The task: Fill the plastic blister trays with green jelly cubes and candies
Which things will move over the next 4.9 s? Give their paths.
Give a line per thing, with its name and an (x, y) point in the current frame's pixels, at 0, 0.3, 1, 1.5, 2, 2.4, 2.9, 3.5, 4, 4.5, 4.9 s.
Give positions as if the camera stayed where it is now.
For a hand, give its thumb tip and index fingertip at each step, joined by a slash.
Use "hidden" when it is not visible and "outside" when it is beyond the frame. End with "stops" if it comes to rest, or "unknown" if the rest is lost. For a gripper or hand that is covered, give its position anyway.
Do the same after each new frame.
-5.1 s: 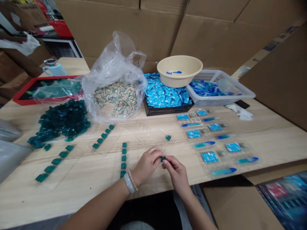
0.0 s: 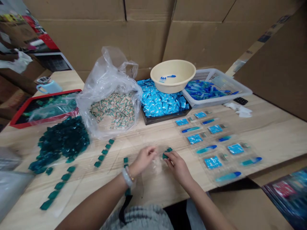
green jelly cube: hidden hidden hidden hidden (129, 150) (146, 170) (158, 164) (158, 161) (159, 163) (159, 165) (160, 166)
green jelly cube: hidden hidden hidden hidden hidden hidden hidden hidden (149, 163) (157, 163) (157, 178)
left hand: (159, 152)/(159, 152) (80, 137)/(71, 133) (77, 145)/(78, 145) (75, 137)/(78, 141) (128, 153)/(129, 156) (147, 167)/(145, 171) (161, 159)/(161, 165) (149, 152)/(151, 158) (144, 146)/(157, 156) (158, 170)/(154, 170) (160, 173)/(159, 178)
right hand: (165, 158)/(161, 155) (164, 159)/(160, 156) (162, 157)/(161, 157) (124, 149)/(126, 146) (130, 150)/(134, 152) (150, 170)/(151, 174) (160, 167)/(156, 160) (159, 164)/(160, 162) (151, 165)/(148, 166) (157, 166)/(157, 170) (158, 181)/(156, 173)

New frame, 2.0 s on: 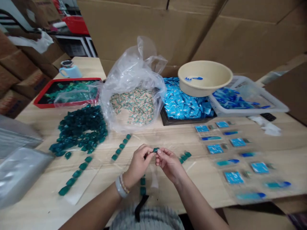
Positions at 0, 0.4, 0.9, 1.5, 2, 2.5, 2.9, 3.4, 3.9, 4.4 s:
green jelly cube: (156, 150) (172, 174) (182, 170) (177, 166) (177, 168) (178, 169) (179, 171) (179, 171) (179, 171) hidden
green jelly cube: hidden hidden hidden hidden (171, 167) (179, 168) (179, 184) (174, 174) (178, 175) (178, 175)
left hand: (155, 153)/(155, 156) (176, 172)/(171, 176) (188, 166)/(184, 171) (174, 156)/(173, 161) (172, 149)/(183, 161) (192, 178)/(183, 176) (191, 182)/(186, 185) (170, 184)/(175, 188) (126, 145)/(128, 142) (105, 131)/(106, 128)
right hand: (159, 151)/(160, 153) (174, 175)/(176, 179) (186, 174)/(181, 166) (179, 168)/(179, 167) (178, 170)/(174, 171) (185, 173)/(185, 177) (186, 189)/(182, 179) (178, 182)/(175, 181) (176, 180)/(178, 173) (115, 135)/(112, 134)

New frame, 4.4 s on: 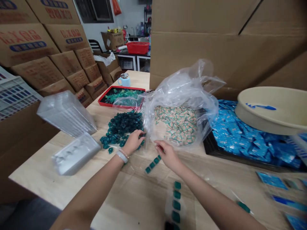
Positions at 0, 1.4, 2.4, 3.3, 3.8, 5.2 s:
green jelly cube: hidden (220, 180) (222, 183) hidden hidden (228, 186)
green jelly cube: hidden hidden hidden (213, 181) (193, 165) (274, 191)
left hand: (145, 138)/(146, 135) (219, 178)/(217, 174) (220, 178)/(214, 183) (213, 179)/(209, 175) (191, 165)/(194, 161) (222, 195)/(218, 192)
right hand: (157, 147)/(154, 144) (221, 184)/(213, 175) (223, 188)/(216, 182) (212, 182)/(211, 181) (201, 168)/(197, 162) (290, 200)/(287, 196)

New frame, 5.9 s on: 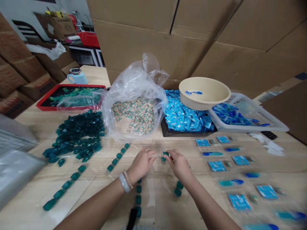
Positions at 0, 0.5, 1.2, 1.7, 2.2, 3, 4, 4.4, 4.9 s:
green jelly cube: hidden hidden hidden hidden hidden (169, 164) (154, 166) (164, 167) (191, 205)
left hand: (157, 159)/(160, 159) (159, 160)/(160, 157) (158, 161)/(160, 161) (166, 156)/(168, 155) (175, 163)/(178, 159) (170, 165)/(170, 164) (150, 161)/(153, 159) (164, 166)/(165, 160) (145, 153)/(146, 154)
right hand: (164, 155)/(163, 154) (166, 152)/(161, 149) (166, 154)/(164, 154) (187, 141)/(181, 143) (191, 151)/(183, 152) (175, 169)/(170, 163) (198, 185)/(192, 191) (167, 174)/(164, 169) (185, 187)/(184, 197)

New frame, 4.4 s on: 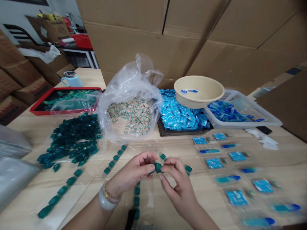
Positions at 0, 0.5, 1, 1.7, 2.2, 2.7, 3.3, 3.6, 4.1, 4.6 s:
green jelly cube: (158, 167) (184, 205) (160, 158) hidden hidden hidden (166, 161) (166, 161) hidden hidden
green jelly cube: hidden hidden hidden (150, 156) (154, 159) (155, 162) (156, 164) (158, 164) (157, 166) (156, 154)
left hand: (158, 167)/(159, 161) (140, 155)/(141, 155) (162, 161)/(159, 162) (152, 156)/(154, 152) (154, 157)/(154, 153) (156, 164)/(159, 157) (156, 165)/(152, 170) (153, 160)/(151, 167) (155, 166)/(153, 166) (156, 156)/(157, 158)
right hand: (162, 174)/(158, 170) (178, 187)/(178, 197) (163, 158)/(161, 163) (160, 152)/(160, 152) (155, 161)/(151, 164) (156, 164)/(157, 168) (157, 167)/(158, 172) (162, 165)/(161, 168) (158, 164)/(155, 165) (157, 154)/(157, 153)

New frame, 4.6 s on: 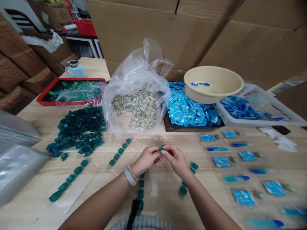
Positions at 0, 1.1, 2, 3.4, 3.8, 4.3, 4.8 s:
green jelly cube: (161, 149) (174, 157) (181, 155) (176, 153) stops
green jelly cube: hidden hidden hidden hidden (133, 147) (157, 141) (154, 148)
left hand: (162, 152)/(162, 154) (160, 146)/(166, 145) (158, 137)/(163, 138) (70, 137)/(70, 136) (135, 145)/(137, 148) (133, 137)/(134, 134) (84, 127)/(84, 120)
right hand: (163, 150)/(163, 149) (175, 143)/(172, 145) (181, 139)/(178, 140) (96, 132)/(95, 133) (138, 147)/(138, 145) (157, 144)/(154, 141) (156, 148)/(153, 146)

